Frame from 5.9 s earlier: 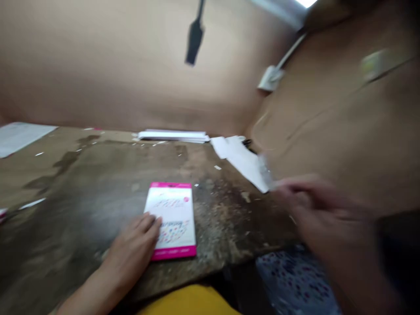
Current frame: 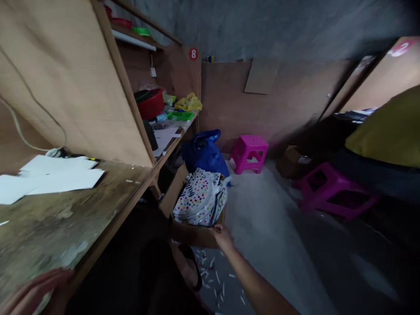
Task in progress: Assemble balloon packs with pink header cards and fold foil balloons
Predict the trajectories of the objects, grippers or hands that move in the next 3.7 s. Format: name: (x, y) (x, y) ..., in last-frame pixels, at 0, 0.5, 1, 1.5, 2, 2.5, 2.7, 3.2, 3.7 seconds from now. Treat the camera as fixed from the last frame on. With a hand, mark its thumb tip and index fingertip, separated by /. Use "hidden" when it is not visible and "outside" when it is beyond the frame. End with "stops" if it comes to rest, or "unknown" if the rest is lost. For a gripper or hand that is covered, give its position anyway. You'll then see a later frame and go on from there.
stack of polka-dot foil balloons: (197, 198) (199, 188) (198, 193) (199, 191) (213, 167) (68, 240) hidden outside outside
right hand: (211, 225)/(213, 225) (208, 195)/(210, 193) (212, 194)/(213, 192) (212, 191)/(215, 191) unknown

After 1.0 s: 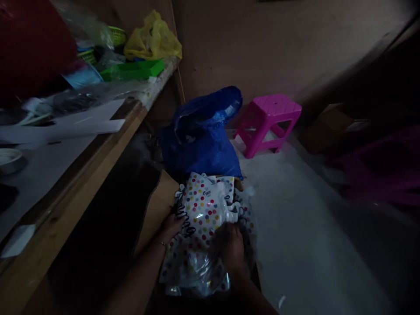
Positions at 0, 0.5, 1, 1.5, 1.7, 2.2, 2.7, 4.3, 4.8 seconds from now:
stack of polka-dot foil balloons: (198, 232) (200, 243) hidden hidden hidden hidden hidden hidden hidden
left hand: (184, 215)/(183, 214) (195, 237)/(195, 231) unknown

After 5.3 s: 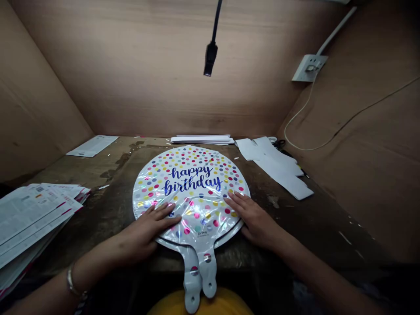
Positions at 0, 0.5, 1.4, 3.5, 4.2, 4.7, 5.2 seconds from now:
single polka-dot birthday foil balloon: hidden hidden (191, 186) (249, 90) (193, 177) (193, 185) (191, 190)
left hand: (156, 236)/(180, 218) (179, 235)/(187, 208) (186, 231)/(190, 229) (203, 193)/(205, 178) (161, 206)/(166, 183) (163, 216)/(175, 205) (148, 207)/(156, 205)
right hand: (240, 224)/(223, 203) (226, 254)/(211, 225) (220, 239)/(213, 230) (288, 57)/(281, 62) (203, 206)/(188, 200) (226, 213)/(211, 205) (237, 218)/(219, 195)

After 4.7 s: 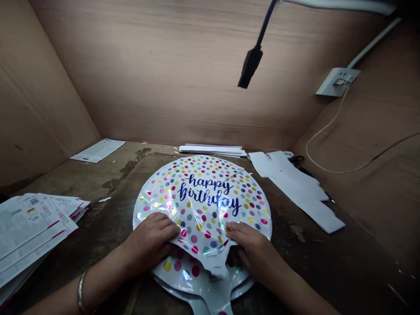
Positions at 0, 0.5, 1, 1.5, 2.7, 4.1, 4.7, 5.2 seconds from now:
single polka-dot birthday foil balloon: (205, 206) (202, 213) (201, 190) (199, 188) (196, 188) (201, 188) (217, 234) (203, 243)
left hand: (169, 244)/(183, 231) (152, 232)/(161, 229) (159, 191)/(155, 197) (157, 190)/(152, 197) (208, 234)/(211, 211) (193, 220)/(192, 204) (184, 224)/(193, 222) (173, 241)/(179, 243)
right hand: (245, 247)/(225, 233) (259, 254)/(236, 222) (243, 193)/(244, 201) (244, 191)/(244, 198) (230, 207)/(229, 196) (238, 217)/(226, 212) (257, 302)/(229, 231) (240, 253)/(224, 222)

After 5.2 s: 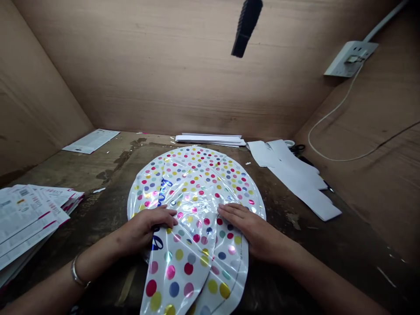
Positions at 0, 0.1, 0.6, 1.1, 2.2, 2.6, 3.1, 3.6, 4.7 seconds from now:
single polka-dot birthday foil balloon: (197, 232) (197, 232) (193, 187) (190, 190) (197, 193) (185, 192) (185, 195) (191, 171) (203, 198)
left hand: (166, 230)/(172, 231) (167, 232)/(173, 233) (158, 202)/(157, 200) (155, 207)/(163, 205) (194, 209)/(194, 188) (167, 176)/(166, 164) (165, 182)/(157, 173) (177, 160)/(178, 155) (171, 206)/(179, 207)
right hand: (233, 241)/(219, 211) (229, 234)/(217, 210) (225, 195)/(227, 202) (221, 193)/(225, 199) (225, 199)/(226, 184) (197, 201)/(195, 186) (196, 201)/(196, 185) (216, 167)/(229, 146) (227, 208)/(218, 203)

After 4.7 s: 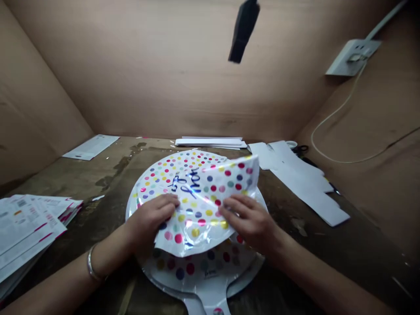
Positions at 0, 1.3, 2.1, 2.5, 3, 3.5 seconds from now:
single polka-dot birthday foil balloon: (203, 206) (192, 200) (194, 200) (197, 202) (207, 220) (200, 227)
left hand: (171, 215)/(178, 216) (161, 213)/(165, 200) (190, 209)/(190, 188) (190, 209)/(190, 190) (187, 215)/(196, 212) (180, 227)/(192, 225)
right hand: (228, 216)/(220, 211) (216, 205)/(219, 210) (202, 213)/(201, 195) (200, 194)/(199, 186) (208, 196)/(207, 201) (217, 230)/(201, 219)

